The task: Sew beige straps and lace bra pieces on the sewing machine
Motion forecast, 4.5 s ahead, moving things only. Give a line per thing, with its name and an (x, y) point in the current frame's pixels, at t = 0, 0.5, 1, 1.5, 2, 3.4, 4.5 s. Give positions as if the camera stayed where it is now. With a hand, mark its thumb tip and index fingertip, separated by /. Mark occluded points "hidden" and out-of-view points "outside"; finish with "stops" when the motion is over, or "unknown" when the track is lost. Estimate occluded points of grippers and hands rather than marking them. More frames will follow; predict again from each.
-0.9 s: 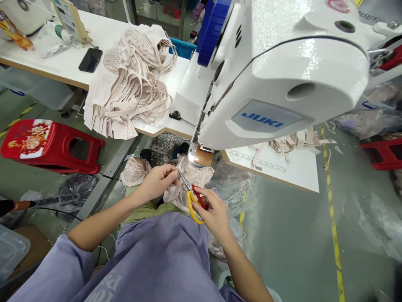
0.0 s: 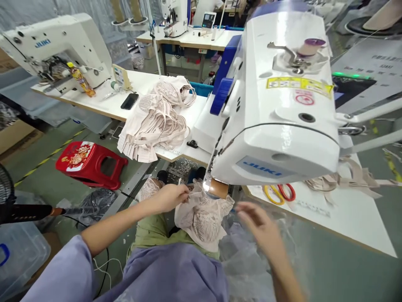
beige lace bra piece with strap: (202, 216) (219, 229) (225, 200) (226, 200) (223, 199) (227, 200) (213, 221)
left hand: (190, 196)/(190, 199) (222, 207)/(211, 220) (214, 191)/(216, 186) (214, 189)/(212, 188) (212, 188)/(210, 188) (214, 190)/(215, 188) (205, 217)/(203, 220)
right hand: (239, 210)/(237, 204) (231, 206)/(229, 211) (232, 177)/(231, 179) (232, 175)/(228, 174) (230, 175)/(224, 171) (236, 177)/(233, 175) (211, 247)/(207, 250)

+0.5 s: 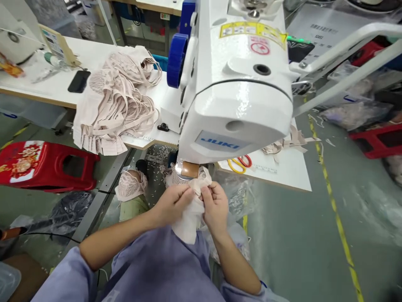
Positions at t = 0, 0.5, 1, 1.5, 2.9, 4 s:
beige lace bra piece with strap: (192, 210) (196, 181) (197, 180) (195, 180) (198, 180) (187, 203)
left hand: (192, 189)/(184, 203) (185, 174)/(187, 169) (185, 173)/(184, 171) (183, 172)/(182, 171) (184, 174)/(185, 171) (178, 202)/(178, 204)
right hand: (201, 185)/(200, 190) (201, 157)/(200, 159) (200, 155)/(197, 155) (199, 155)/(194, 152) (204, 157)/(202, 155) (187, 227)/(182, 232)

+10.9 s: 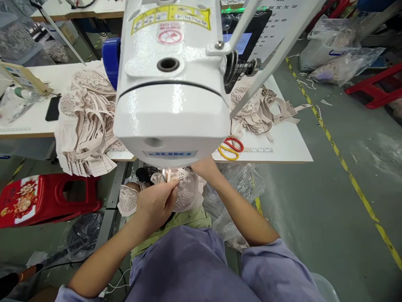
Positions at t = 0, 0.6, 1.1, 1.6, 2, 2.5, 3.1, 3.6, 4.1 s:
beige lace bra piece with strap: (185, 190) (187, 190) (187, 185) (189, 186) (181, 186) (176, 188) (176, 188) (191, 210) (177, 214)
left hand: (174, 189)/(178, 183) (179, 192)/(176, 176) (184, 193)/(183, 172) (184, 191)/(182, 172) (165, 186)/(159, 172) (152, 173)/(165, 176) (152, 179)/(162, 181) (181, 203)/(185, 202) (173, 211)/(175, 217)
right hand: (180, 152)/(180, 152) (183, 154)/(182, 154) (183, 152)/(183, 155) (183, 152)/(182, 151) (191, 159)/(191, 156) (186, 175)/(189, 170) (181, 174)/(187, 167) (189, 197)/(188, 198) (230, 150)/(227, 144)

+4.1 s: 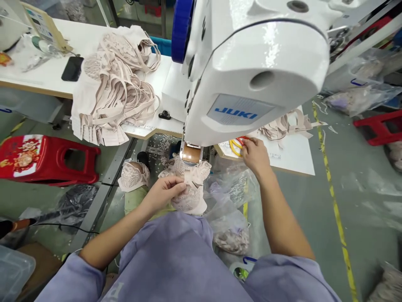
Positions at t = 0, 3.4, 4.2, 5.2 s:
beige lace bra piece with strap: (189, 189) (182, 169) (185, 177) (180, 177)
left hand: (186, 185)/(185, 192) (178, 175)/(176, 170) (179, 179)/(181, 182) (185, 189)/(186, 188)
right hand: (244, 146)/(241, 140) (179, 175)/(181, 170) (201, 185)/(197, 184) (188, 188)/(187, 190)

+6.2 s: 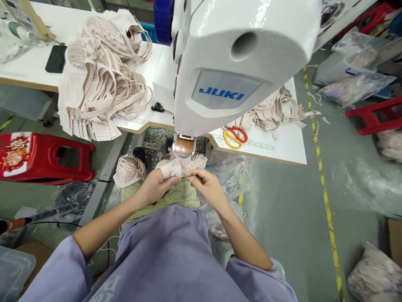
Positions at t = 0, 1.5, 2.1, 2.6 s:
beige lace bra piece with strap: (178, 169) (183, 166) (167, 152) (172, 148)
left hand: (178, 178)/(176, 183) (185, 172)/(179, 176) (146, 171)/(151, 136) (172, 168)/(182, 155)
right hand: (189, 178)/(185, 177) (185, 175)/(183, 178) (192, 153)/(194, 158) (194, 147)/(201, 151)

